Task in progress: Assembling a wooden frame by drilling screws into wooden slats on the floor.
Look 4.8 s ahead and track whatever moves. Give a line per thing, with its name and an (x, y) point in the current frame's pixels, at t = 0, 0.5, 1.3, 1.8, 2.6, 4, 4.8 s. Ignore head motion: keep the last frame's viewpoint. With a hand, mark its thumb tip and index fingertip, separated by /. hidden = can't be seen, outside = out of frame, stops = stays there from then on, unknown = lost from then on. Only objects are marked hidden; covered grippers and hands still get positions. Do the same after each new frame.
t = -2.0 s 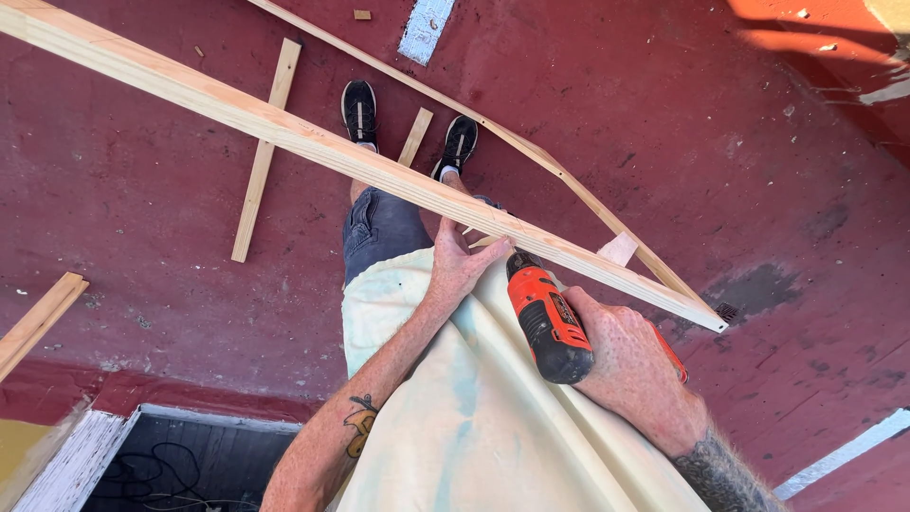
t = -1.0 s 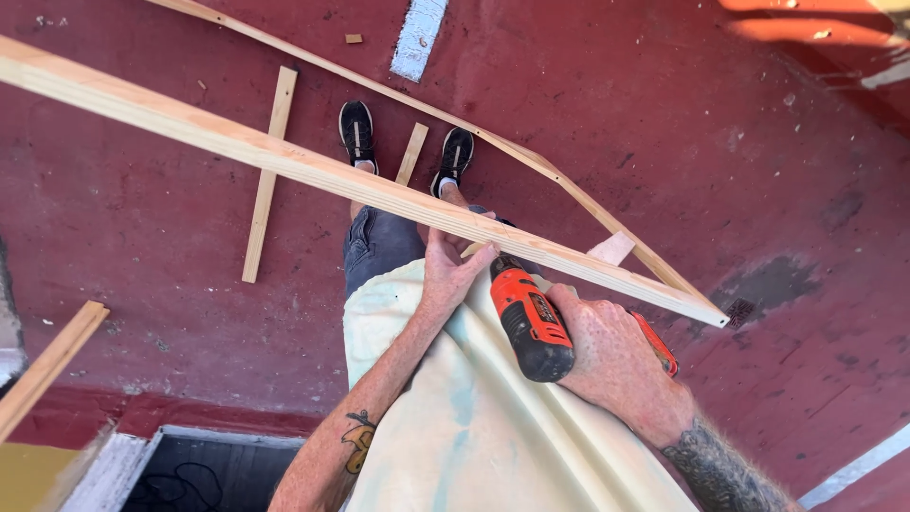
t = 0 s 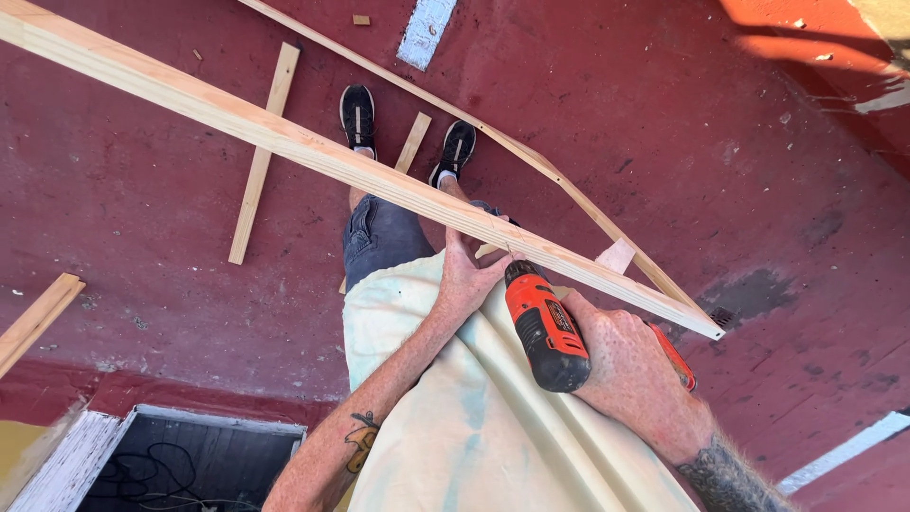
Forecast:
orange and black cordless drill: (546, 326) (554, 321) (560, 316) (563, 310) (562, 307) stops
wooden frame with corner braces: (373, 176) (381, 176) (388, 172) stops
right hand: (556, 346)/(546, 308) (568, 342)/(578, 342) (565, 333)/(566, 331) (570, 328)/(563, 316) (569, 330)/(583, 331) (570, 320)/(583, 323) (569, 320)/(583, 322)

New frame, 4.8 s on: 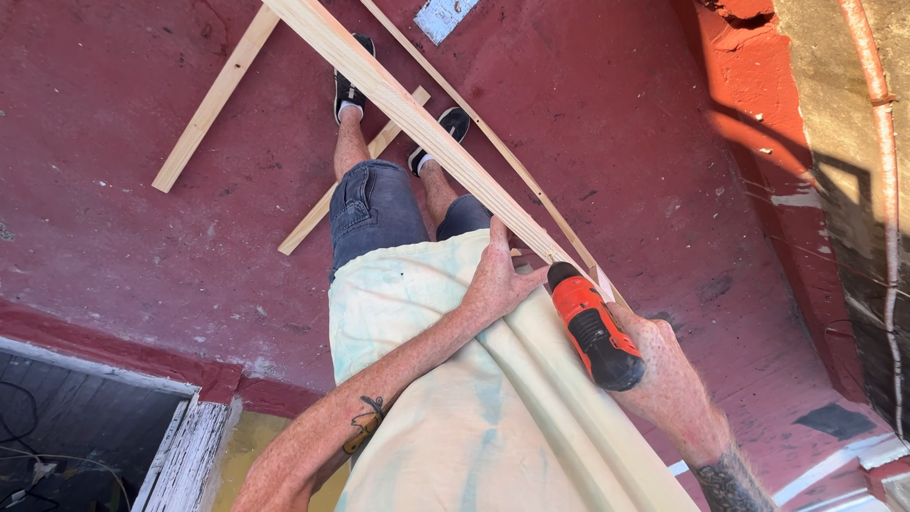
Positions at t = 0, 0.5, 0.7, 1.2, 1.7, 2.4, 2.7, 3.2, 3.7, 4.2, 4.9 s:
right hand: (597, 345)/(612, 350) (598, 345)/(605, 343) (598, 342)/(602, 344) (600, 342)/(600, 340) (601, 341)/(580, 325) (601, 344)/(582, 326) (600, 345)/(594, 338) (598, 337)/(588, 331) (600, 334)/(598, 335) (600, 330)/(599, 333) (602, 341)/(614, 354)

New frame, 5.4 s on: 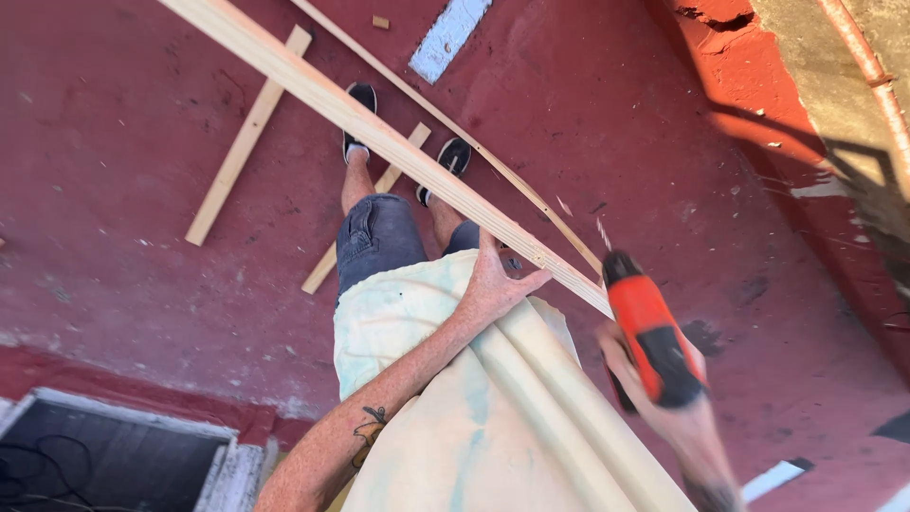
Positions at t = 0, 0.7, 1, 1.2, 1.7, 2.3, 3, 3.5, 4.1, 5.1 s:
orange and black cordless drill: (650, 329) (578, 307) (544, 275) (503, 225) (383, 157) (384, 155) (195, 181) (134, 180) (152, 166) (143, 148)
wooden frame with corner braces: (405, 155) (375, 145) (373, 150) (315, 118) outside (239, 17) outside (161, 30) (153, 17) (166, 16)
left hand: (549, 272)/(511, 225) (486, 229)/(429, 199) (475, 222)/(437, 182) (468, 229)/(452, 187) (215, 148)/(233, 179) outside outside (175, 74)/(163, 8) (184, 77)/(188, 6) (192, 67)/(194, 2)
right hand: (604, 349)/(611, 336) (555, 347)/(575, 310) (511, 318)/(507, 291) (438, 269)/(439, 227) (333, 175)/(318, 97) (321, 192)/(321, 172) (176, 175)/(219, 101) (153, 207)/(149, 147) (147, 202)/(171, 143) (116, 200)/(174, 143)

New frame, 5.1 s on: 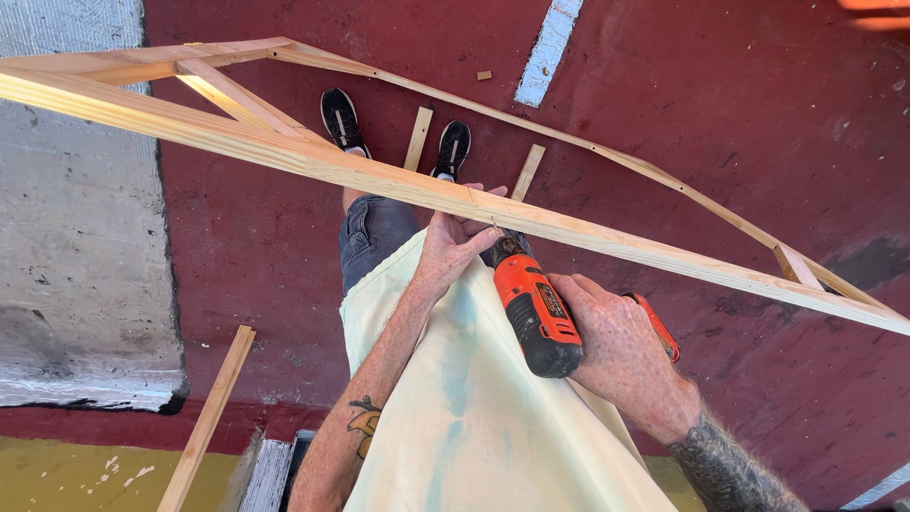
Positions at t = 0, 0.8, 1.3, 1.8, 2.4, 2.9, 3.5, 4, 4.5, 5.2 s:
orange and black cordless drill: (535, 307) (531, 305) (547, 296) (554, 288) (553, 278) (557, 270) (550, 266) (547, 264) (555, 261) (541, 255)
wooden frame with corner braces: (476, 203) (470, 202) (460, 193) (458, 185) (446, 182) (441, 182) (439, 179) (439, 178) (439, 177) (443, 171)
left hand: (504, 232)/(485, 186) (505, 233)/(483, 187) (517, 230)/(488, 191) (521, 228)/(492, 191) (527, 227)/(492, 191) (532, 231)/(493, 192) (525, 233)/(488, 189) (527, 233)/(489, 189) (530, 233)/(489, 187) (525, 228)/(489, 187)
right hand: (542, 346)/(543, 296) (543, 347)/(547, 305) (558, 342)/(564, 314) (569, 321)/(572, 304) (565, 308)/(567, 296) (567, 295)/(570, 286) (557, 293)/(557, 287) (550, 288)/(552, 284) (558, 286)/(559, 277) (555, 285)/(556, 274)

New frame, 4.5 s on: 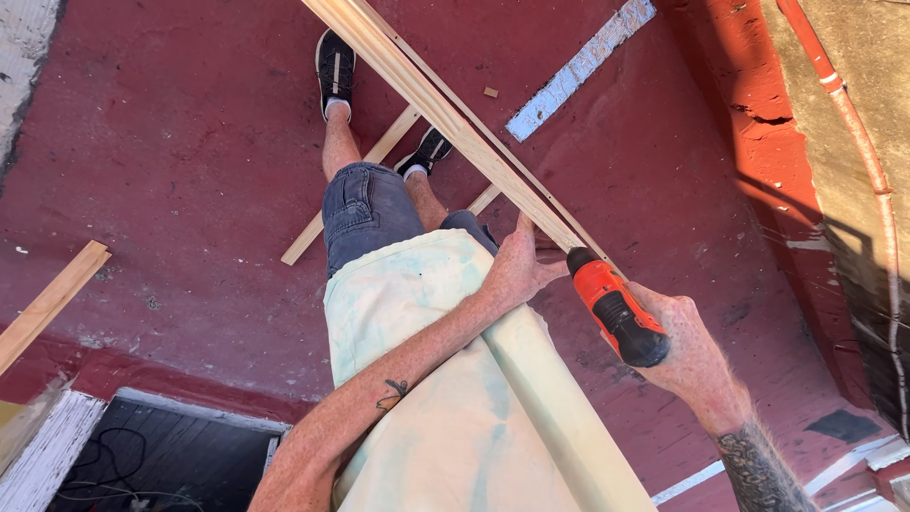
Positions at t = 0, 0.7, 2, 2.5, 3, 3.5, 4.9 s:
orange and black cordless drill: (616, 306) (611, 298) (662, 441) outside outside (602, 272) (705, 241)
wooden frame with corner braces: (513, 186) (518, 182) (566, 251) (575, 309) (485, 413) (564, 173) hidden
left hand: (589, 272)/(555, 214) (580, 265)/(551, 214) (570, 244)/(549, 218) (548, 300)/(540, 285) (433, 369)/(422, 354) unknown
right hand: (611, 329)/(615, 321) (616, 329)/(622, 320) (641, 446)/(654, 435) outside (642, 509)/(632, 476) (596, 266)/(592, 260) (711, 228)/(714, 221)

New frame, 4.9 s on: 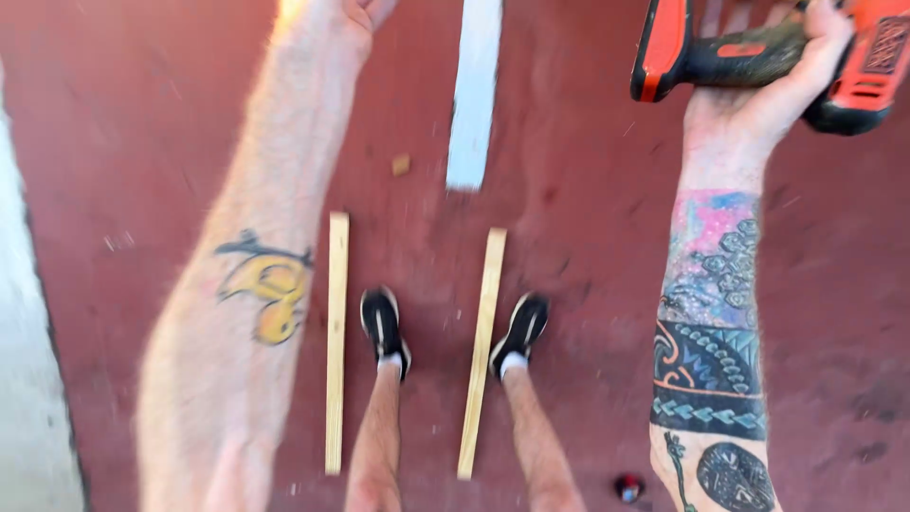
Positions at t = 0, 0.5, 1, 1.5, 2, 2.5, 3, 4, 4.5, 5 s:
orange and black cordless drill: (839, 57) outside outside hidden hidden outside outside outside hidden hidden
wooden frame with corner braces: hidden hidden hidden hidden outside (846, 481) outside outside outside outside

